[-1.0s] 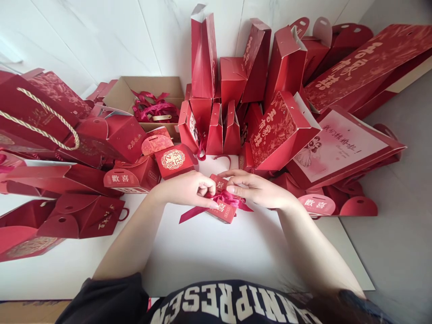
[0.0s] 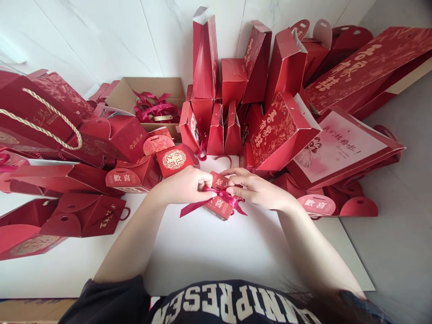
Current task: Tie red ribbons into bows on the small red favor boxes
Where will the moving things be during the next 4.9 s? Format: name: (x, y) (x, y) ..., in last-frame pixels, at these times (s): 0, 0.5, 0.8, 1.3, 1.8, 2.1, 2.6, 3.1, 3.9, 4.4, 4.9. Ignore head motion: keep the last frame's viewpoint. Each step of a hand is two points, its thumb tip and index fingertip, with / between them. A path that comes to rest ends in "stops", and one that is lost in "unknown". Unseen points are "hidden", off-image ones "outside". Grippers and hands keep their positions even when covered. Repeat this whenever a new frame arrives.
red satin ribbon: (221, 193) (219, 191) (219, 190) (221, 195) (219, 192) (219, 194) (219, 189) (220, 184) stops
left hand: (214, 194)/(199, 191) (212, 188)/(199, 189) (211, 188)/(198, 190) (216, 198)/(208, 200) (211, 189)/(195, 193) (212, 194)/(199, 197) (212, 185)/(195, 186) (212, 186)/(210, 166) (214, 190)/(210, 199) (211, 191)/(209, 199) (214, 194)/(209, 202)
right hand: (229, 190)/(229, 198) (230, 189)/(229, 197) (230, 189)/(229, 196) (232, 191)/(237, 198) (230, 190)/(231, 198) (231, 190)/(235, 200) (231, 186)/(235, 196) (231, 178)/(226, 186) (228, 181)/(233, 193) (228, 178)/(230, 189) (229, 178)/(232, 186)

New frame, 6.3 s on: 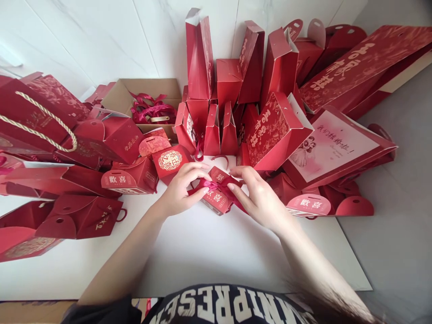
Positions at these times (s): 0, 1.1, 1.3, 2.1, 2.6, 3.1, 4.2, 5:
small red favor box: (218, 191) (218, 189) (219, 189) (218, 189) (216, 184) (218, 181) (215, 191) (220, 192)
red satin ribbon: (214, 186) (222, 184) (222, 184) (222, 186) (206, 181) (220, 178) (220, 195) (217, 190)
left hand: (207, 187)/(211, 182) (215, 176)/(200, 185) (216, 175)/(201, 186) (220, 185)/(208, 185) (210, 169)/(212, 176) (214, 177)/(201, 184) (219, 187)/(200, 186) (216, 186)/(215, 185)
right hand: (232, 185)/(229, 176) (235, 197)/(239, 209) (237, 197)/(243, 209) (242, 203)/(243, 205) (195, 205)/(200, 194) (206, 197)/(197, 196) (224, 223)/(212, 220) (239, 187)/(245, 192)

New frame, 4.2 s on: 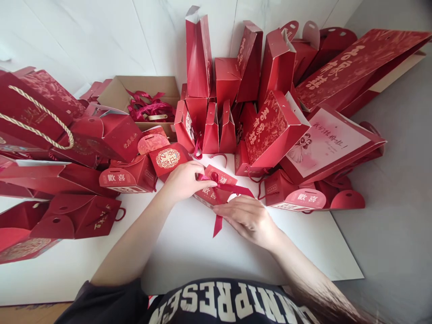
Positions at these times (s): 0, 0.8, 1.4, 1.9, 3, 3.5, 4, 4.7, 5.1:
left hand: (219, 183)/(200, 183) (216, 183)/(215, 182) (216, 183)/(216, 183) (221, 183)/(218, 184) (214, 189)/(212, 177) (206, 189)/(199, 190) (208, 183)/(194, 191) stops
right hand: (225, 218)/(213, 216) (239, 183)/(245, 189) (222, 247)/(232, 250) (221, 173)/(222, 178) (225, 176)/(231, 186) (224, 188)/(227, 195) (223, 180)/(227, 192) (224, 178)/(230, 191) (223, 189)/(228, 184)

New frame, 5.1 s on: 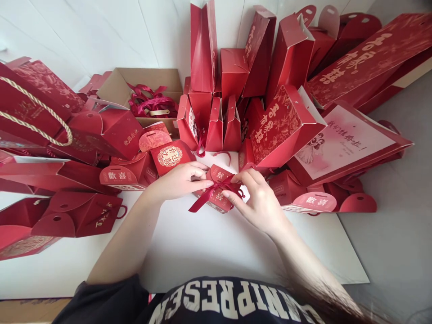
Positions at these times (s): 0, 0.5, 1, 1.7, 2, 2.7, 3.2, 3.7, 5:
left hand: (214, 183)/(195, 191) (213, 188)/(196, 188) (215, 189)/(200, 189) (215, 182)/(200, 189) (213, 178)/(195, 184) (220, 188)/(202, 185) (216, 182)/(200, 187) (212, 180)/(196, 186) (209, 183)/(195, 193)
right hand: (226, 190)/(232, 184) (234, 185)/(239, 197) (228, 189)/(235, 198) (231, 193)/(235, 202) (240, 189)/(243, 207) (234, 217)/(243, 230) (230, 179)/(226, 185) (229, 173)/(223, 182) (227, 184)/(232, 200)

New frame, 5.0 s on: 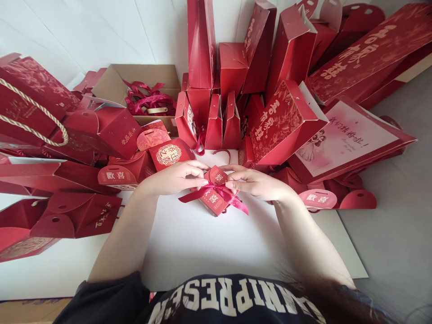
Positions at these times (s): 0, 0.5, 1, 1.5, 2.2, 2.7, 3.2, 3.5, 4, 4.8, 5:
small red favor box: (215, 191) (215, 191) (215, 190) (217, 184) (226, 192) (224, 179) (221, 183) (219, 183) (218, 183) (218, 187) (218, 189)
red satin ribbon: (215, 187) (214, 188) (214, 186) (215, 179) (222, 191) (222, 173) (217, 178) (215, 179) (215, 181) (218, 183) (218, 185)
left hand: (209, 182)/(195, 192) (206, 183)/(195, 191) (207, 180)/(194, 190) (209, 172)/(203, 162) (213, 200)/(203, 220) (210, 181)/(206, 187) (207, 184)/(204, 191) (209, 189)/(203, 196) (215, 202)/(206, 224) (210, 198)/(203, 209) (201, 210)/(195, 211)
right hand: (228, 183)/(233, 198) (231, 184)/(234, 200) (232, 182)/(234, 197) (229, 176)/(225, 187) (230, 178)/(230, 190) (231, 171)/(236, 181) (223, 176)/(237, 183) (220, 176)/(235, 182) (219, 177)/(232, 183) (227, 173)/(235, 185) (230, 167)/(231, 182)

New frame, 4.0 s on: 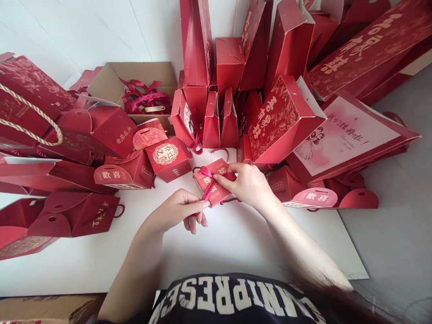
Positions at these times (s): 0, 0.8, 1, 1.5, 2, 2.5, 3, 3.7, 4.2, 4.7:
small red favor box: (215, 183) (214, 187) (214, 188) (217, 190) (216, 190) (214, 190) (214, 190) (213, 191) (213, 190) (215, 188)
left hand: (211, 202)/(202, 224) (206, 198)/(200, 209) (196, 210)/(191, 211) (214, 188)/(206, 182) (212, 192)/(202, 187) (213, 181)/(188, 182) (211, 186)/(194, 192) (205, 183)/(183, 189) (209, 176)/(190, 189) (211, 187)/(187, 184)
right hand: (216, 176)/(229, 182) (222, 172)/(231, 184) (225, 167)/(227, 182) (223, 178)/(221, 184) (222, 176)/(226, 185) (224, 178)/(235, 188) (226, 179)/(236, 190) (225, 180)/(234, 191) (227, 178)/(229, 187) (235, 187)/(242, 203)

